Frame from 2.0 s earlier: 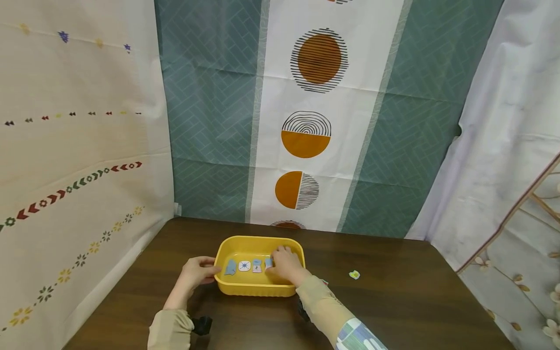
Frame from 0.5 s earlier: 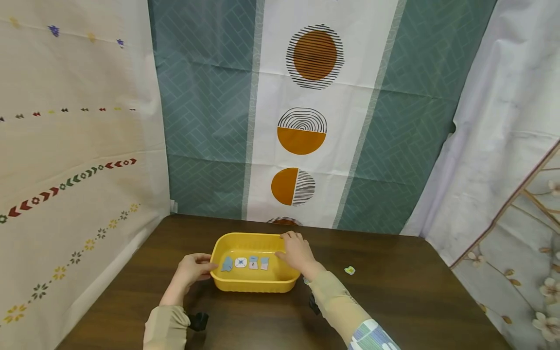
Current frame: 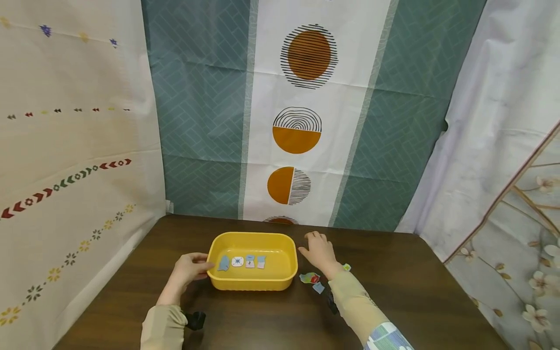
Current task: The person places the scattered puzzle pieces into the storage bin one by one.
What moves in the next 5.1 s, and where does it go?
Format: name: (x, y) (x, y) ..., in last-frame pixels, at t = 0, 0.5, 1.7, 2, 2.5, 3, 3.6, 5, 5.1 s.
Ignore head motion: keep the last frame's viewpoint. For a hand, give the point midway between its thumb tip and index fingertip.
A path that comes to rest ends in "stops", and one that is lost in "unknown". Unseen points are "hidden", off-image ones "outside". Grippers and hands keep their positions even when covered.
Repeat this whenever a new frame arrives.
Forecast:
small light-green puzzle piece: (347, 267) hidden (345, 267) (345, 266) (341, 263) (329, 251) (307, 240) (269, 261) (269, 261)
right hand: (299, 244) (331, 252) (345, 269) (344, 271) (341, 267) (329, 254) (306, 243) (268, 262) (268, 263)

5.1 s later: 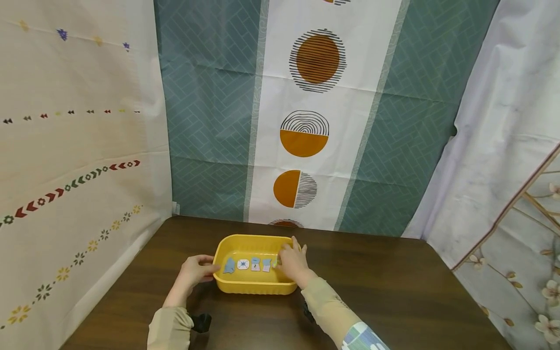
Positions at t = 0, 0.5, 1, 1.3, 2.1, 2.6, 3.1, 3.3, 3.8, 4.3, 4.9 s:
red and green parrot puzzle piece: (315, 282) (315, 282) (315, 282) (315, 282) (315, 282) (315, 282) (314, 281) (314, 281) (313, 280) (316, 267) (297, 250)
right hand: (274, 267) (275, 269) (273, 264) (275, 257) (307, 259) (313, 274) (316, 286) (315, 287) (315, 288) (317, 273) (298, 259)

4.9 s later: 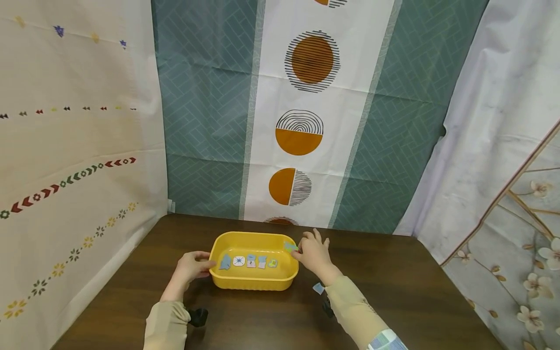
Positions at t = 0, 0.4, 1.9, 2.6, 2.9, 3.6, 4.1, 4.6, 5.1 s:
red and green parrot puzzle piece: (291, 247) (270, 250) (235, 274) stops
right hand: (292, 255) (270, 259) (240, 278) (239, 277) (238, 270) (263, 248) (289, 244) (306, 265) (313, 284)

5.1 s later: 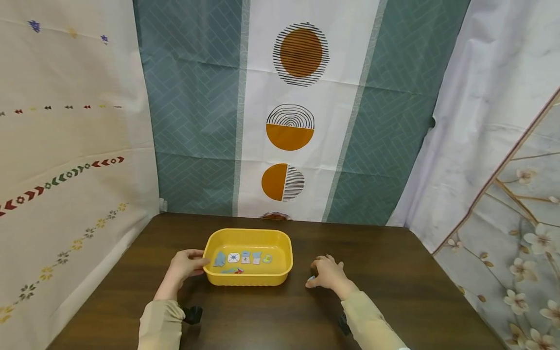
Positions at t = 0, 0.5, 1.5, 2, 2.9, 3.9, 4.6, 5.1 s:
blue square puzzle piece: (312, 280) (312, 280) (311, 269) (300, 250) (267, 252) (257, 265) (259, 271) (259, 272)
right hand: (307, 278) (310, 283) (309, 273) (297, 253) (264, 255) (254, 268) (257, 273) (257, 274)

